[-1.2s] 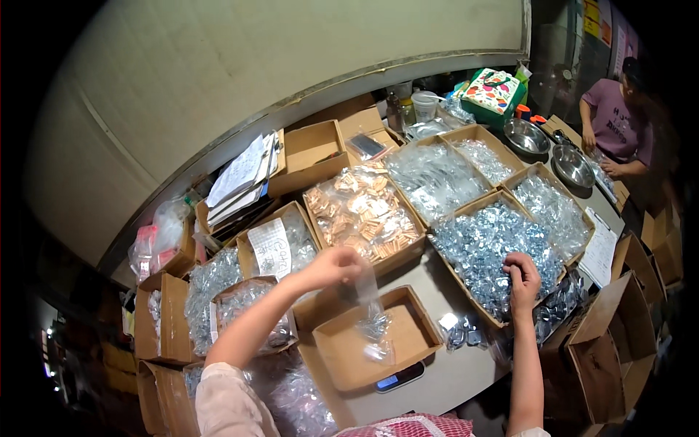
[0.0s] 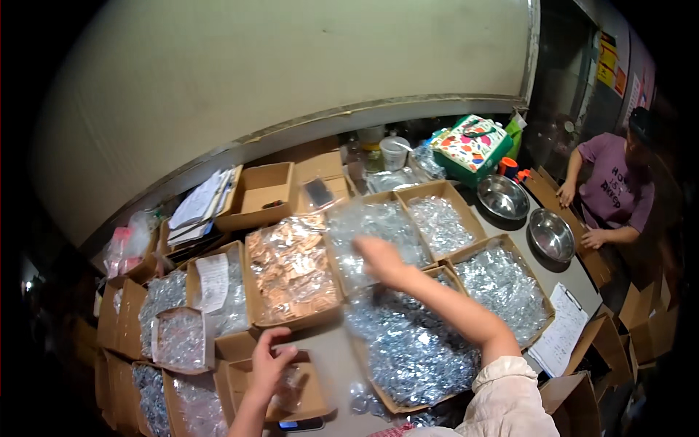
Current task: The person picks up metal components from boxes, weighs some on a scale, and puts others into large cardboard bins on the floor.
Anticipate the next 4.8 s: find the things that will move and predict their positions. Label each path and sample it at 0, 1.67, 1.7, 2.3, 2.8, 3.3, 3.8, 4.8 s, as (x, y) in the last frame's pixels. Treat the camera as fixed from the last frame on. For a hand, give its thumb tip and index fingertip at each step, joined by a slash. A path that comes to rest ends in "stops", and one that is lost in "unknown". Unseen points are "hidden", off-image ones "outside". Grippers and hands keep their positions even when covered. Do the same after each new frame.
clear packet of small metal parts: (358, 246) (329, 376) (324, 378) hidden hidden hidden hidden hidden
clear bag of silver hardware: hidden (475, 284) (478, 296) (387, 363) (286, 375) hidden hidden hidden
clear bag of bluish metal parts: hidden hidden hidden hidden (371, 294) (280, 382) stops
left hand: (295, 350)/(288, 333) (328, 351)/(342, 365) (322, 357)/(329, 374) (339, 373)/(365, 373) (294, 387)/(289, 379) (244, 366)/(240, 351) (193, 321)/(193, 319) (214, 377)/(212, 373)
right hand: (364, 256)/(358, 250) (470, 297)/(464, 282) (479, 306)/(473, 293) (405, 348)/(398, 337) (366, 293)/(374, 290) (311, 353)/(310, 351) (353, 395)/(351, 392) (371, 410)/(370, 407)

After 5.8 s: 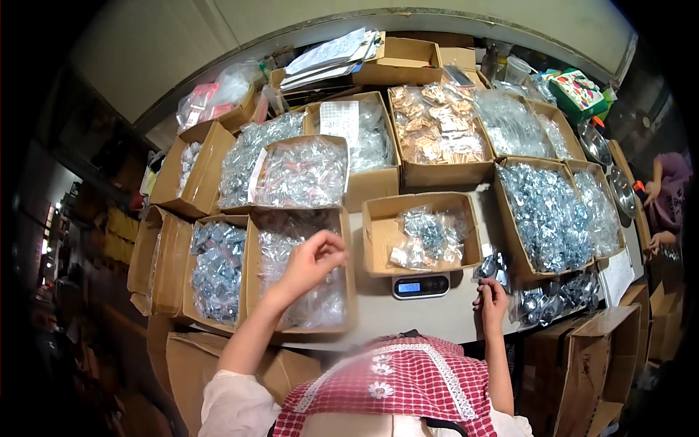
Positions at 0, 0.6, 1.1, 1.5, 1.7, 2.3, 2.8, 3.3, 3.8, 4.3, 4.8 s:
clear bag of shiny metal brackets: hidden hidden hidden (214, 275) (213, 277) (221, 261) (315, 280) (325, 289) (332, 274) (488, 264) hidden
left hand: (346, 259)/(341, 247) (317, 287)/(319, 286) (312, 255)/(318, 240) (231, 286)/(222, 278) (224, 288)/(221, 279) (227, 280)/(226, 250) (287, 284)/(287, 235) (298, 283)/(298, 247) (290, 267)/(297, 236) (154, 277)/(151, 276) (162, 281)/(159, 280)
right hand: (485, 286)/(482, 283) (487, 287)/(482, 283) (491, 288)/(488, 284) (493, 283)/(488, 282) (496, 282)/(492, 281) (496, 286)/(493, 282) (347, 309)/(344, 275) (338, 310)/(338, 282) (343, 287)/(341, 270) (510, 267)/(504, 263) (482, 311)/(484, 306)

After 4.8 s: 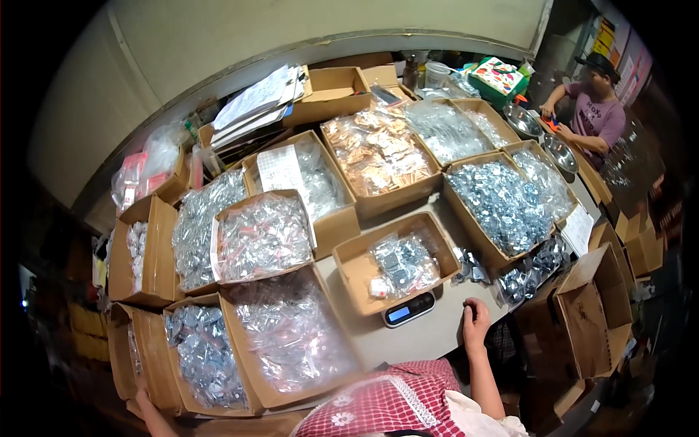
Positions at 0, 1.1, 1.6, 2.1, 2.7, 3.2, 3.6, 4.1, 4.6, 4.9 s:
clear bag of steel fittings: hidden hidden (137, 391) (291, 299) hidden hidden hidden hidden hidden hidden
left hand: (147, 380)/(143, 379) (150, 378)/(145, 377) (120, 387)/(119, 389) (273, 296)/(276, 292) outside outside outside outside outside outside
right hand: (470, 309)/(470, 303) (469, 307)/(468, 301) (464, 306)/(462, 301) (459, 309)/(457, 305) (456, 317)/(451, 316) (402, 380)/(393, 379) outside (280, 421)/(261, 406) (301, 424)/(300, 417) outside/(292, 432)

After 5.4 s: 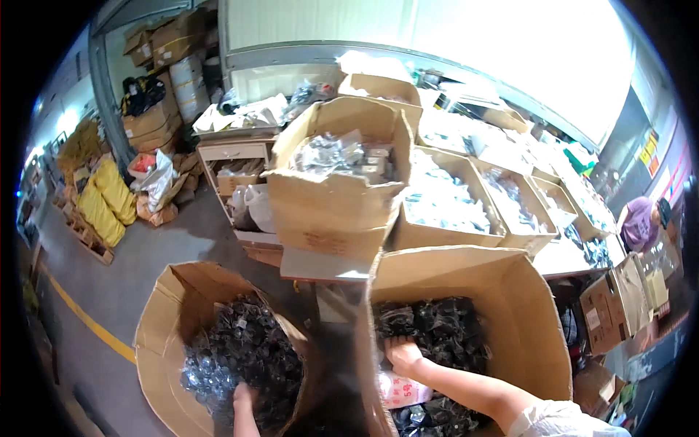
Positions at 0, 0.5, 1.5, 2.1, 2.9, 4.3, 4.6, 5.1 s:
clear bag of brown pieces: hidden hidden hidden hidden hidden (594, 266) (578, 217) (603, 211)
bag of black plastic parts: (393, 339) (467, 329) hidden hidden hidden hidden hidden hidden
bag of dark round caps: (242, 386) (531, 354) (579, 371) hidden hidden (606, 234) (591, 196) (606, 189)
small bag of dark metal plates: hidden hidden hidden hidden hidden (564, 227) (573, 236) (625, 226)
left hand: (253, 390)/(249, 388) (394, 428)/(389, 423) (566, 366)/(554, 374) (572, 353)/(561, 356) (571, 354)/(560, 359) (585, 245)/(586, 251) (570, 203)/(572, 200) (594, 188)/(595, 193)
right hand: (394, 364)/(391, 349) (471, 357)/(453, 354) (572, 384)/(571, 383) (521, 413)/(518, 415) (519, 418)/(516, 421) (564, 238)/(564, 225) (576, 243)/(571, 226) (627, 223)/(624, 226)

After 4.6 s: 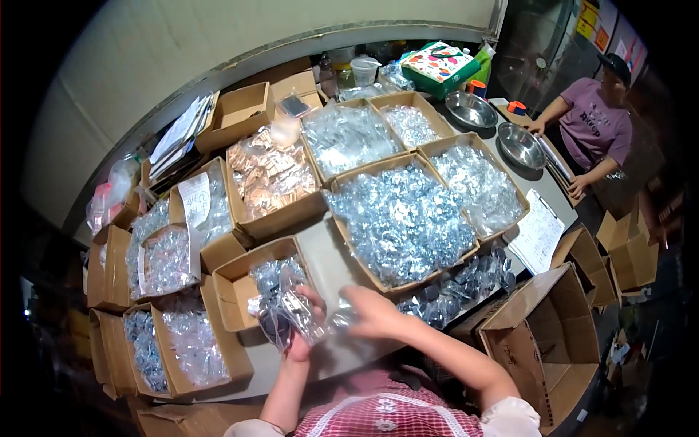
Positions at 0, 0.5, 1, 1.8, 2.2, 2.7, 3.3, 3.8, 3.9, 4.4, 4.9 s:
clear bag of brown pieces: (307, 317) (432, 238) (530, 171) hidden hidden hidden hidden hidden hidden hidden hidden
bag of dark round caps: (277, 315) (404, 210) (525, 153) (557, 156) hidden hidden hidden hidden hidden hidden hidden
small bag of dark metal plates: (344, 315) (545, 205) (542, 171) hidden hidden hidden hidden hidden hidden hidden hidden
black hex key: hidden hidden hidden hidden hidden hidden hidden (559, 306) (559, 303) (585, 193) (566, 182)
left hand: (273, 303)/(288, 288) (375, 206)/(405, 196) (510, 137)/(515, 141) (539, 255)/(545, 245) (523, 258)/(529, 256) (508, 278)/(516, 254) (502, 276)/(516, 252) (504, 284)/(518, 254) (502, 281)/(518, 251) (505, 287)/(519, 253) (502, 287)/(520, 253)
right hand: (352, 327)/(344, 290) (549, 202)/(543, 204) (548, 168)/(545, 168) (540, 292)/(543, 293) (560, 288)/(558, 291) (549, 295)/(546, 302) (563, 292)/(564, 296) (563, 300)/(560, 305) (563, 299)/(560, 304) (584, 195)/(584, 200) (527, 156)/(535, 147)

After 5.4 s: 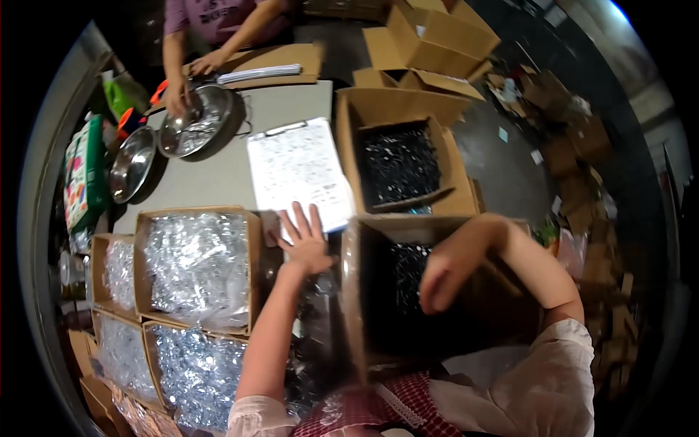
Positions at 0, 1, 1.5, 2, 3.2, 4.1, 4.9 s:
shallow cardboard tray: hidden hidden hidden hidden outside outside (111, 325)
black bolts: hidden (393, 262) (406, 256) (410, 206) hidden hidden hidden
right hand: (437, 302)/(429, 308) (397, 277)/(398, 272) (417, 276)/(418, 270) (404, 218)/(408, 229) (401, 339)/(386, 333) outside/(246, 411) (137, 274)/(159, 267)

